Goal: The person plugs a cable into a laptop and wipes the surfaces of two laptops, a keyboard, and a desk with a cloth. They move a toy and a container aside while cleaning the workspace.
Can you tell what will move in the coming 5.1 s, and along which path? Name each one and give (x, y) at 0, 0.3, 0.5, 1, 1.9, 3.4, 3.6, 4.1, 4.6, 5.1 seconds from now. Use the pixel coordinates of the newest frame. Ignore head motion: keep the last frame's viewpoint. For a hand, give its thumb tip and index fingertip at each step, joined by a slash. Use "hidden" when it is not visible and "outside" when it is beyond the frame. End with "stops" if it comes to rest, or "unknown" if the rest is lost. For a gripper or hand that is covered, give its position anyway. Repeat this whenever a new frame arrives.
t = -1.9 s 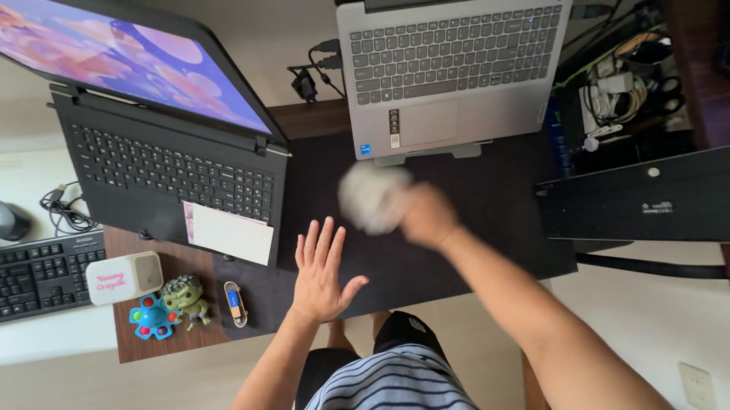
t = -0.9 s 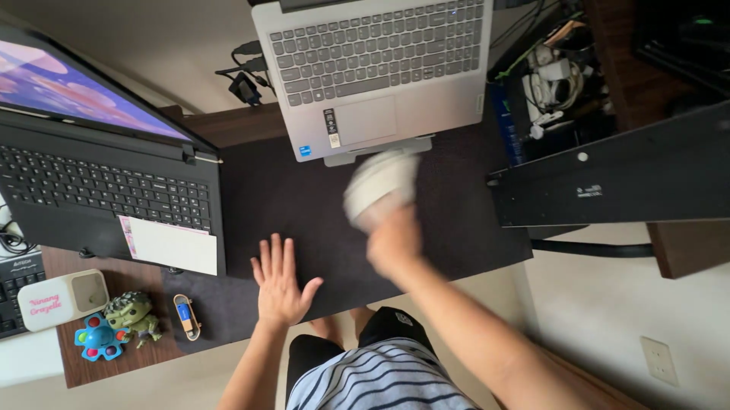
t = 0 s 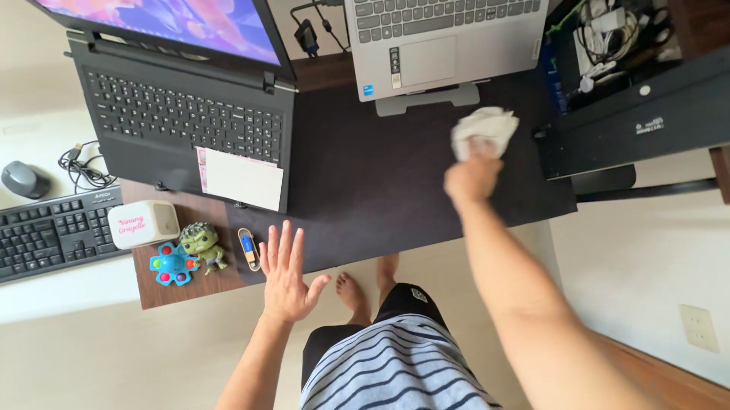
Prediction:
white patterned cloth: (484, 131) (346, 243) (532, 197) (425, 200) (337, 211) hidden hidden hidden hidden hidden
left hand: (332, 275)/(299, 229) (352, 269)/(328, 220) (351, 269)/(331, 222) (346, 272)/(326, 225) (359, 251)/(325, 209) (287, 198)/(237, 180) (281, 199)/(230, 182) (277, 197)/(220, 177) stops
right hand: (453, 170)/(458, 144) (371, 264)/(370, 252) (506, 222)/(503, 208) (441, 237)/(438, 221) (364, 220)/(348, 213) (272, 101)/(256, 80) (253, 87)/(238, 65) (235, 97)/(217, 78) (223, 107)/(204, 90) (218, 108)/(200, 92)

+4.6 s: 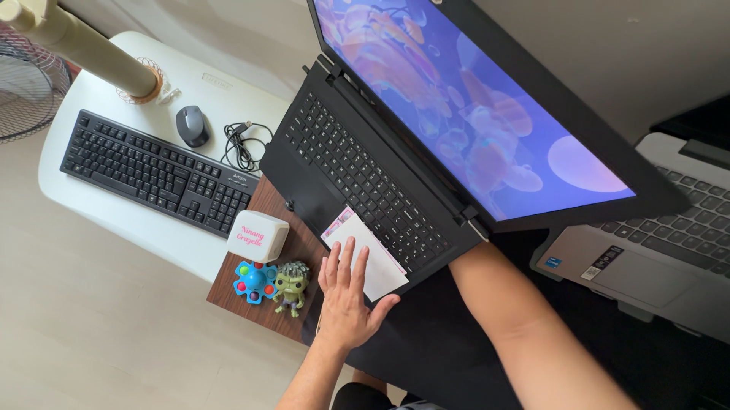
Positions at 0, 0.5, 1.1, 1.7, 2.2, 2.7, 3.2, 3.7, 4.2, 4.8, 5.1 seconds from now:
white patterned cloth: hidden hidden hidden (452, 246) (409, 276) (468, 222) hidden hidden hidden (438, 273) (413, 300)
left hand: (398, 298)/(363, 247) (400, 300)/(363, 247) (409, 313)/(368, 249) (406, 312)/(376, 256) (405, 311)/(372, 266) (399, 314)/(371, 269) (402, 313)/(366, 265) (401, 315)/(364, 264) (398, 323)/(364, 267) (372, 335)/(362, 277) (370, 337)/(360, 281)
right hand: (401, 171)/(397, 149) (396, 170)/(393, 149) (404, 182)/(401, 162) (441, 272)/(446, 245) (428, 277)/(412, 257) (462, 238)/(455, 214) (401, 169)/(393, 143) (408, 165)/(401, 140) (412, 182)/(408, 160) (452, 299)/(434, 277) (424, 344)/(423, 319)

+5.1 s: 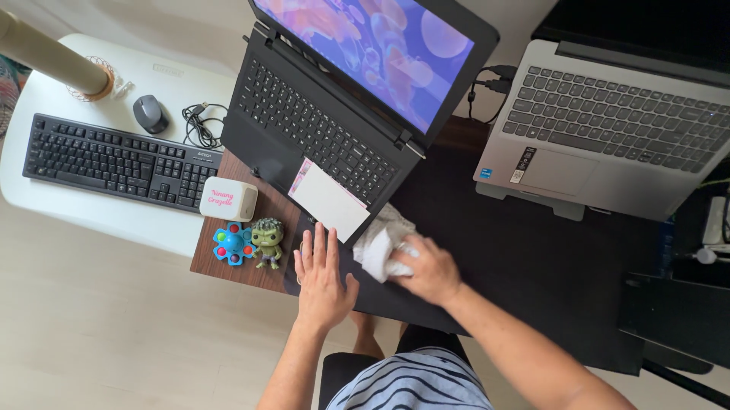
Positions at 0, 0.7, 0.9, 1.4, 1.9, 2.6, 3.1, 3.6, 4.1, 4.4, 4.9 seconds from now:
white patterned cloth: (381, 243) (442, 180) (428, 161) (442, 160) (404, 205) (391, 337) (407, 257) (421, 187) (448, 171) (382, 279) (382, 310)
left hand: (349, 277)/(329, 229) (378, 279)/(347, 231) (379, 281)/(349, 231) (376, 280)/(344, 231) (362, 276)/(334, 230) (354, 275)/(338, 233) (359, 277)/(341, 236) (365, 283)/(352, 240) (369, 296)/(368, 250) (367, 300)/(367, 258) (396, 319)/(389, 272)
right hand: (397, 276)/(392, 256) (447, 215)/(441, 194) (437, 199)/(430, 176) (443, 199)/(436, 177) (417, 235)/(400, 218) (430, 321)/(409, 323) (395, 157)/(387, 131) (426, 213)/(414, 188) (461, 213)/(450, 191) (422, 286)/(399, 276) (403, 327)/(391, 311)

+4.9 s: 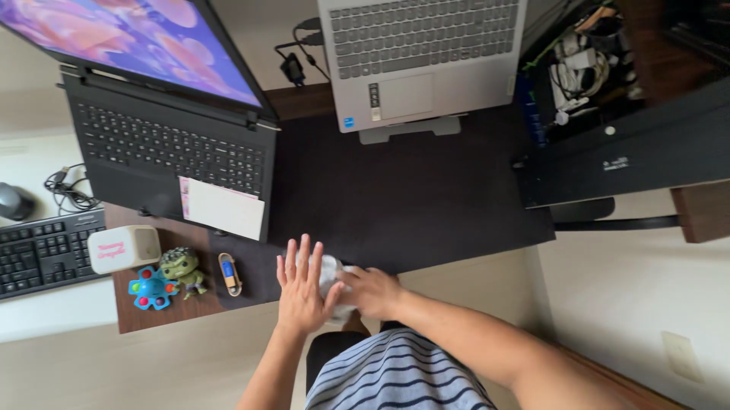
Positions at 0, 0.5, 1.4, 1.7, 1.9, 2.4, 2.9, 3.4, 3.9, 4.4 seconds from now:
white patterned cloth: (332, 282) (350, 274) (488, 157) (505, 247) (485, 176) (367, 184) (505, 109) (363, 188) (323, 201) (326, 172)
left hand: (341, 283)/(316, 245) (360, 290)/(322, 251) (349, 283)/(335, 251) (348, 287)/(334, 252) (348, 292)/(331, 254) (337, 287)/(309, 251) (348, 279)/(322, 244) (348, 279)/(325, 245) (347, 284)/(320, 247) (344, 286)/(314, 250)
right hand: (358, 288)/(341, 279) (390, 293)/(368, 286) (477, 189)/(489, 168) (506, 259)/(514, 244) (480, 205)/(496, 177) (395, 208)/(389, 199) (479, 125)/(497, 113) (396, 206)/(389, 183) (362, 211)/(348, 200) (401, 119)/(404, 109)

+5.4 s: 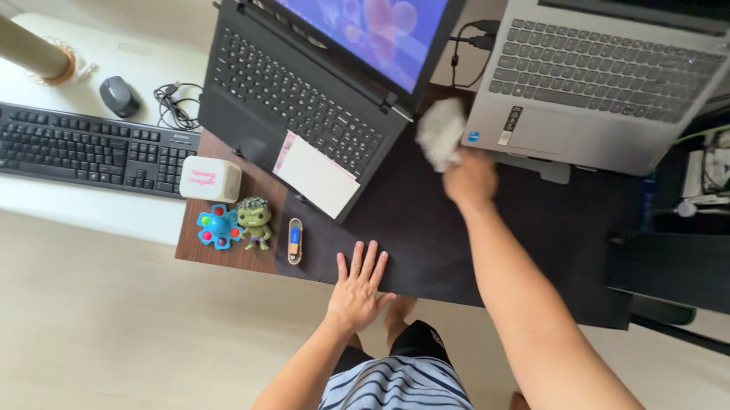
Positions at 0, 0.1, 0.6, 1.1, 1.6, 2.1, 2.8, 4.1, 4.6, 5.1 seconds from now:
white patterned cloth: (440, 133) (455, 131) (442, 117) (513, 172) (564, 169) (429, 226) (540, 201) (408, 282) (480, 174) (514, 171)
toy finger skateboard with blue band: (294, 241) (294, 241) (294, 241) (294, 241) (294, 241) (294, 241) (294, 241) (296, 248) (304, 243) (305, 253)
left hand: (395, 296)/(383, 253) (394, 295)/(383, 253) (392, 296)/(383, 255) (394, 299)/(390, 257) (403, 301)/(395, 256) (404, 302)/(395, 258) (373, 304)/(359, 261) (300, 265)/(292, 244) (306, 263)/(302, 243) (304, 273)/(302, 255)
right hand: (450, 165)/(453, 148) (456, 158)/(464, 141) (446, 151)/(448, 146) (534, 187)/(538, 172) (573, 172)/(590, 158) (470, 235)/(453, 225) (523, 241)/(530, 226) (437, 303)/(435, 283) (452, 205)/(470, 196) (487, 191)/(513, 172)

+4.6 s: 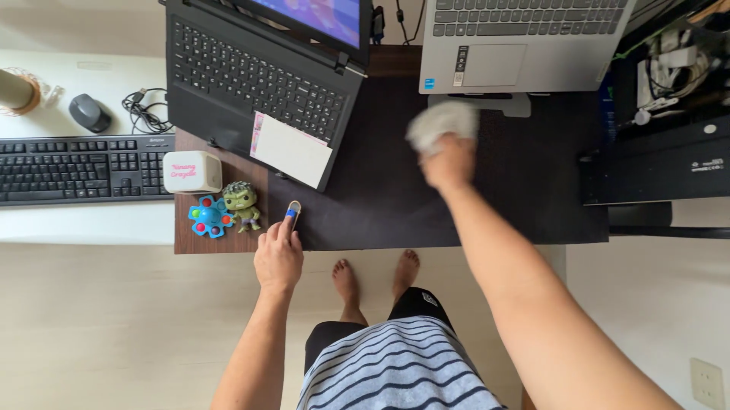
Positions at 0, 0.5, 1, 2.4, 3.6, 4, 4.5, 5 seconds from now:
white patterned cloth: (440, 125) (469, 115) (363, 274) (446, 223) (459, 207) (539, 187) (531, 187) (532, 187)
toy finger skateboard with blue band: (291, 218) (292, 225) (299, 223) (384, 209) hidden (494, 126) (490, 109) (491, 109)
left hand: (295, 234)/(288, 216) (295, 241)/(289, 225) (301, 240)/(296, 223) (380, 222)/(383, 208) (432, 210)/(437, 201) (495, 139)/(498, 124) (504, 104)/(498, 100) (510, 107)/(496, 98)
right hand: (421, 159)/(435, 147) (449, 139)/(468, 117) (387, 263)/(370, 249) (468, 254)/(464, 233) (478, 239)/(478, 214) (536, 215)/(549, 190) (525, 217)/(539, 191) (526, 217)/(540, 191)

